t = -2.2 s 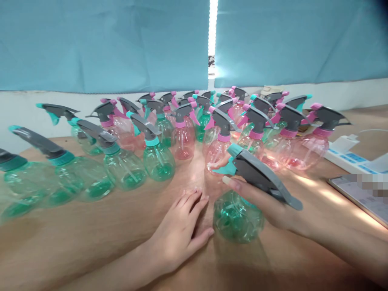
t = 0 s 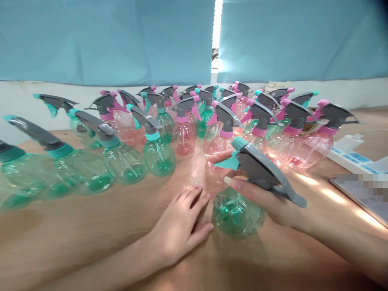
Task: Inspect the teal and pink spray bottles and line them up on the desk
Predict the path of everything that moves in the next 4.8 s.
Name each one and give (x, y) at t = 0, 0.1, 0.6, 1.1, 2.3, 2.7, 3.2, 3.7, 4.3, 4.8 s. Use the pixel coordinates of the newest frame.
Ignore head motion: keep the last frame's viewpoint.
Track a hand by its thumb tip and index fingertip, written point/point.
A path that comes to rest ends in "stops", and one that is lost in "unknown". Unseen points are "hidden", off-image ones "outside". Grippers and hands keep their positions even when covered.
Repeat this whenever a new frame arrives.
teal spray bottle: (242, 196) (243, 197) (243, 196) (243, 197) (244, 196) (243, 188) stops
right hand: (226, 180)/(211, 156) (225, 180)/(210, 156) (227, 180)/(211, 155) (226, 182)/(214, 157) (227, 179)/(218, 167) (229, 167)/(218, 156) (230, 169)/(217, 153) (229, 169)/(218, 151) (229, 171)/(221, 154) (227, 174)/(217, 156)

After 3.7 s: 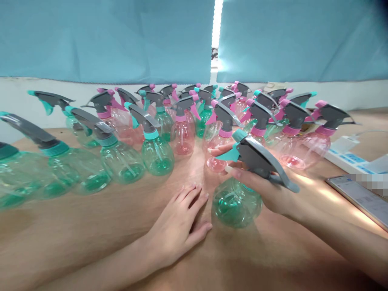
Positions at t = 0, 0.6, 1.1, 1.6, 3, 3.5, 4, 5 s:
teal spray bottle: (241, 187) (241, 188) (241, 189) (242, 201) (246, 204) (242, 194) stops
right hand: (228, 169)/(217, 150) (228, 171)/(220, 154) (226, 173)/(216, 155) (223, 184)/(206, 164) (231, 191)/(225, 191) (225, 178)/(210, 152) (225, 181)/(218, 154) (227, 177)/(219, 151)

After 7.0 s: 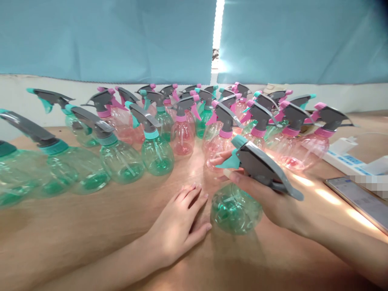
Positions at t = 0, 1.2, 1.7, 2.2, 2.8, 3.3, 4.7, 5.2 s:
teal spray bottle: (241, 193) (242, 195) (242, 195) (242, 195) (241, 194) (241, 194) (246, 195) (245, 200)
right hand: (228, 173)/(231, 182) (225, 177)/(229, 174) (226, 178)/(219, 171) (223, 180)/(221, 159) (222, 189)/(211, 164) (225, 183)/(212, 162) (227, 179)/(220, 175) (227, 205)/(221, 166)

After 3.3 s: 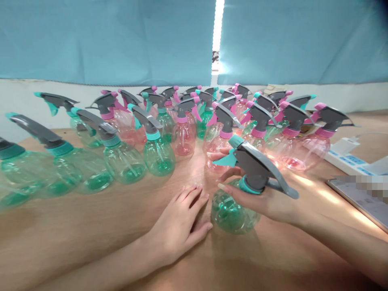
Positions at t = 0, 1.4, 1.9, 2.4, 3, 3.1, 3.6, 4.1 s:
teal spray bottle: (240, 193) (243, 193) (242, 195) (222, 183) (189, 152) (190, 151) (188, 147) (188, 146)
left hand: (210, 225)/(211, 197) (210, 222)/(210, 197) (209, 222)/(209, 197) (187, 226)/(192, 205) (185, 226)/(189, 206) (185, 226)/(190, 206) (183, 224)/(189, 205) (182, 222)/(189, 204)
right hand: (225, 183)/(213, 162) (227, 179)/(220, 175) (228, 204)/(222, 166) (224, 203)/(236, 175) (181, 158)/(196, 142) (180, 157)/(196, 140) (178, 155)/(193, 136) (214, 163)/(212, 156)

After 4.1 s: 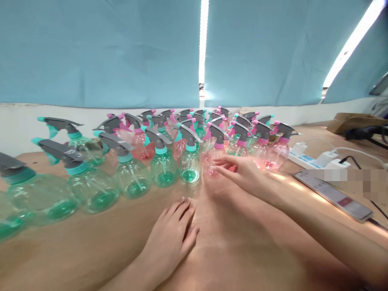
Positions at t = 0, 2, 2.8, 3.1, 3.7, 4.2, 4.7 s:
pink spray bottle: (216, 154) (243, 194) (249, 175) stops
left hand: (193, 225)/(197, 208) (252, 225)/(236, 188) (222, 218)/(221, 196) stops

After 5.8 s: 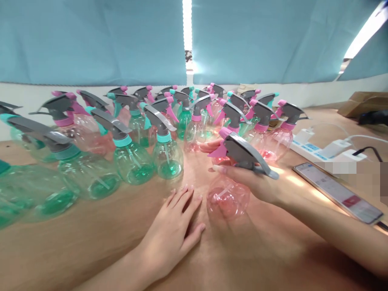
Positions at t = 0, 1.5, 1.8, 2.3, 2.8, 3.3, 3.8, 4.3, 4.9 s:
left hand: (201, 223)/(202, 199) (190, 221)/(189, 203) stops

